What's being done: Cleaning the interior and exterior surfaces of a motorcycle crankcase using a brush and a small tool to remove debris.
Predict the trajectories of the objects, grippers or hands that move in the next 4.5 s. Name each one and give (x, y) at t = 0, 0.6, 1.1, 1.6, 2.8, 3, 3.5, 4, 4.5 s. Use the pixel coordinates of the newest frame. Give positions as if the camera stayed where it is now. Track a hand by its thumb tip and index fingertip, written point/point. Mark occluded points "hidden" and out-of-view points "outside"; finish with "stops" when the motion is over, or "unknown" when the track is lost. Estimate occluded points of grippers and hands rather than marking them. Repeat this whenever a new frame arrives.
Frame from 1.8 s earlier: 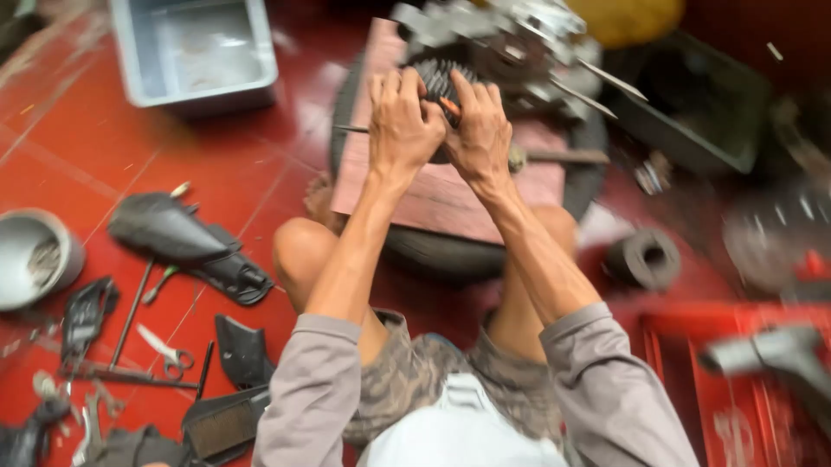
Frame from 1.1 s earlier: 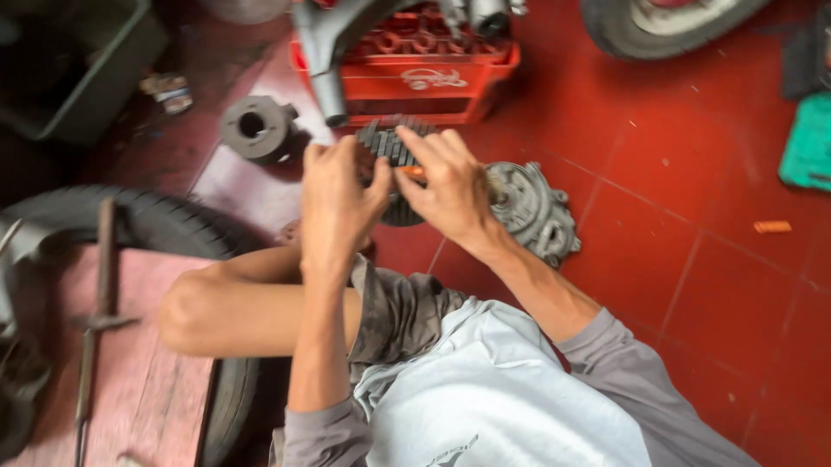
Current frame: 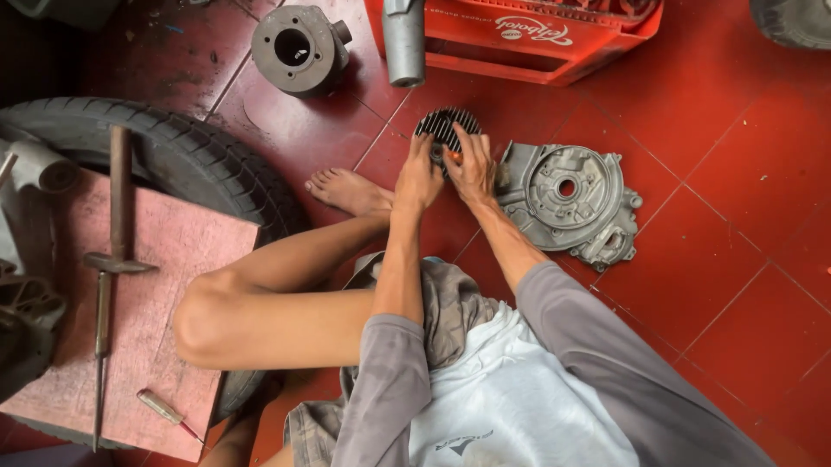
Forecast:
black finned cylinder head: (445, 136) (440, 135) (434, 136) (436, 270) hidden hidden hidden hidden hidden
orange-handled paintbrush: (475, 166) (470, 163) (471, 170) (312, 196) (186, 222) (166, 230) (187, 206) outside (126, 342)
wooden-handled hammer: (119, 205) (119, 205) (119, 205) (119, 205) (222, 143) (225, 149) (242, 151) (152, 316) (158, 418)
long metal-handled screwdriver: (101, 355) (101, 355) (101, 355) (101, 355) (176, 303) (182, 305) (163, 312) (63, 394) outside
left hand: (434, 170)/(431, 138) (438, 188)/(426, 148) (427, 178)/(417, 137) (273, 185)/(258, 167) (144, 342)/(131, 333) (141, 349)/(136, 338) (127, 358)/(103, 354) outside outside
right hand: (443, 145)/(454, 123) (436, 140)/(444, 122) (445, 150)/(445, 127) (286, 188)/(265, 172) (152, 262)/(160, 247) (152, 267)/(144, 256) (167, 238)/(168, 224) outside (87, 381)/(73, 378)

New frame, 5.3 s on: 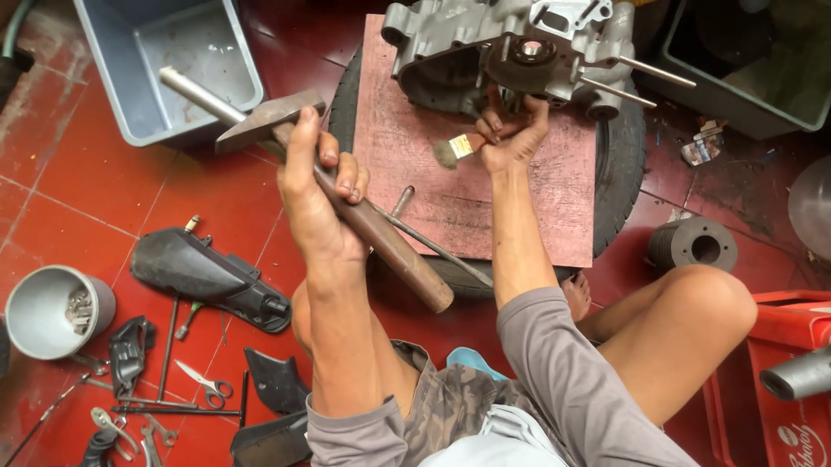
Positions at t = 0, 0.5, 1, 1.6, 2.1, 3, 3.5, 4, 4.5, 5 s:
orange-handled paintbrush: (483, 139) (483, 117) (486, 164) (465, 217) (589, 276) (655, 99) (603, 114) (717, 29) (716, 75) (755, 125)
wooden-handled hammer: (351, 208) (353, 197) (349, 188) (391, 174) (443, 118) (463, 58) (460, 98) (470, 94) (495, 73) (495, 73)
long metal-handled screwdriver: (325, 176) (329, 184) (327, 184) (393, 175) (463, 87) (496, 32) (490, 70) (501, 60) outside outside
silver motorcycle crankcase: (504, 54) (503, 55) (503, 87) (507, 130) (507, 141) (507, 141) (507, 141) (507, 141) (508, 130) (507, 141)
left hand: (299, 120)/(318, 153) (301, 116)/(315, 107) (302, 106)/(314, 110) (353, 88)/(359, 96) (448, 1)/outside (502, 65)/(507, 61) (488, 111)/(493, 105) (509, 86)/(508, 59) (566, 113)/(539, 72) (552, 120)/(522, 90)
right hand: (527, 97)/(516, 77) (515, 78)/(518, 65) (520, 121)/(512, 116) (503, 169)/(496, 170) (554, 245)/(533, 224) (577, 80)/(575, 37) (564, 111)/(560, 102) (710, 22)/outside (780, 15)/(765, 13) outside/(807, 53)

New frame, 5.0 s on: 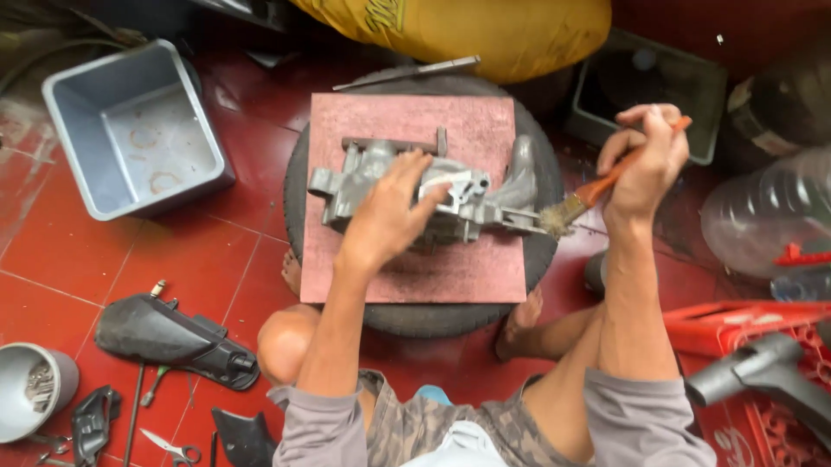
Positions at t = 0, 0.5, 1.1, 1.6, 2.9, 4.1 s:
orange-handled paintbrush: (608, 179) (589, 157) (581, 157) (581, 154) (492, 166) (497, 152)
left hand: (444, 185)/(426, 156) (449, 199)/(433, 156) (448, 197)/(436, 155) (449, 197)/(437, 156) (440, 201)/(432, 195) (434, 210)/(431, 166)
right hand: (658, 117)/(633, 123) (651, 104)/(605, 110) (635, 100)/(591, 108) (638, 98)/(590, 106) (454, 173)/(455, 158) (460, 169)/(457, 155)

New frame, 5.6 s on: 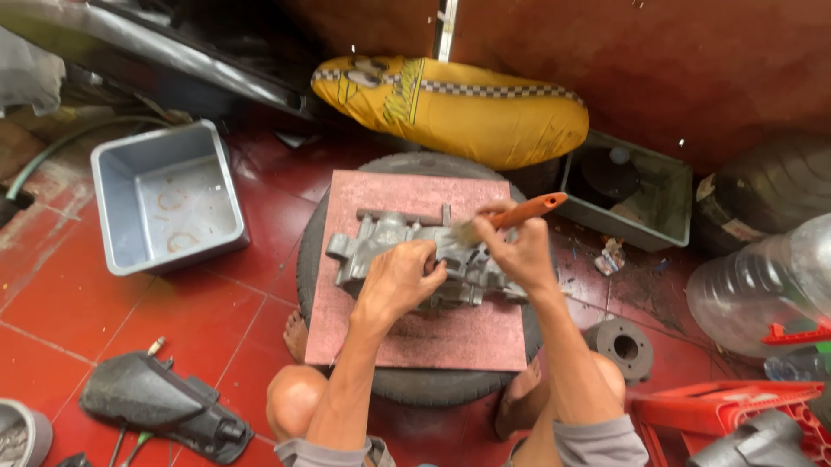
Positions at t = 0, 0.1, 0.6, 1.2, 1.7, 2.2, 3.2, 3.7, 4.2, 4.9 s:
orange-handled paintbrush: (509, 218) (485, 227) (487, 224) (484, 226) (480, 232) (481, 233) (472, 230) (487, 220) (507, 224) (476, 225)
left hand: (446, 264)/(422, 273) (442, 267)/(422, 270) (440, 271)/(430, 262) (429, 270)/(428, 266) (437, 266)/(436, 258) (420, 238)/(424, 235) (417, 267)/(409, 232) (417, 268)/(423, 228) (420, 271)/(429, 227) (420, 257)/(424, 249)
right hand: (471, 224)/(475, 214) (455, 240)/(455, 232) (458, 239)/(459, 234) (463, 237)/(464, 230) (460, 249)/(462, 252) (453, 240)/(453, 243) (440, 215)/(440, 211) (455, 227)/(452, 221) (465, 223)/(460, 215) (444, 231)/(444, 220)

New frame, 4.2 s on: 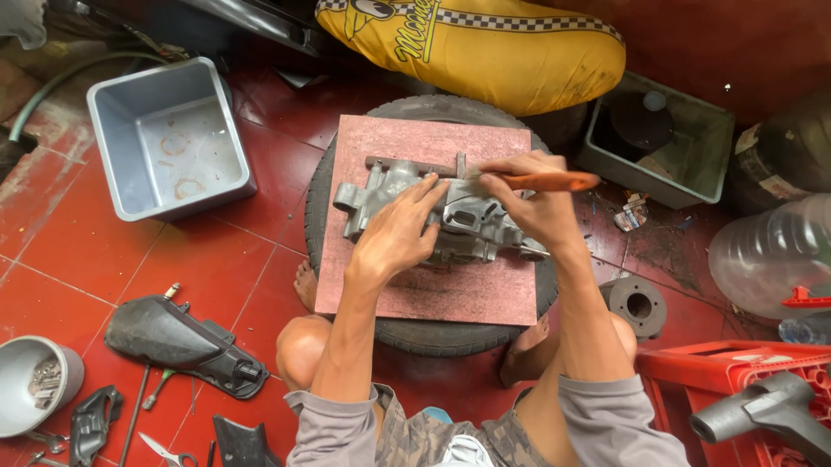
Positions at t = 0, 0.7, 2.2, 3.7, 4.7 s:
orange-handled paintbrush: (530, 182) (495, 182) (519, 171) (532, 180) (540, 160)
left hand: (432, 230)/(443, 183) (433, 215)/(437, 206) (453, 225)/(456, 212) stops
right hand: (483, 180)/(478, 171) (460, 187)/(460, 175) (496, 193)/(504, 184) (521, 191)/(523, 181) (509, 180)/(516, 167)

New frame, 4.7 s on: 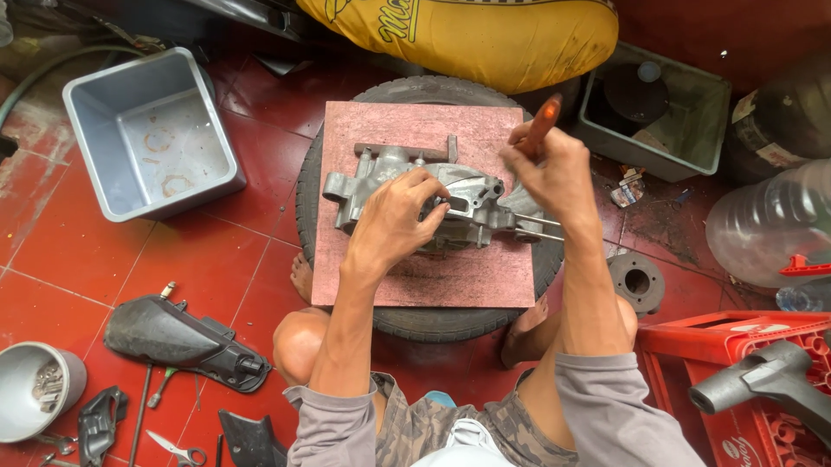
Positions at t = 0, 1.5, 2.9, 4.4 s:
orange-handled paintbrush: (534, 137) (479, 205) (501, 157) (485, 187)
left hand: (441, 208)/(443, 198) (430, 223)/(430, 172) (436, 229)/(425, 172) (435, 232)/(419, 168)
right hand: (503, 160)/(509, 145) (461, 220)/(455, 207) (459, 165)/(456, 154) (452, 207)/(445, 197)

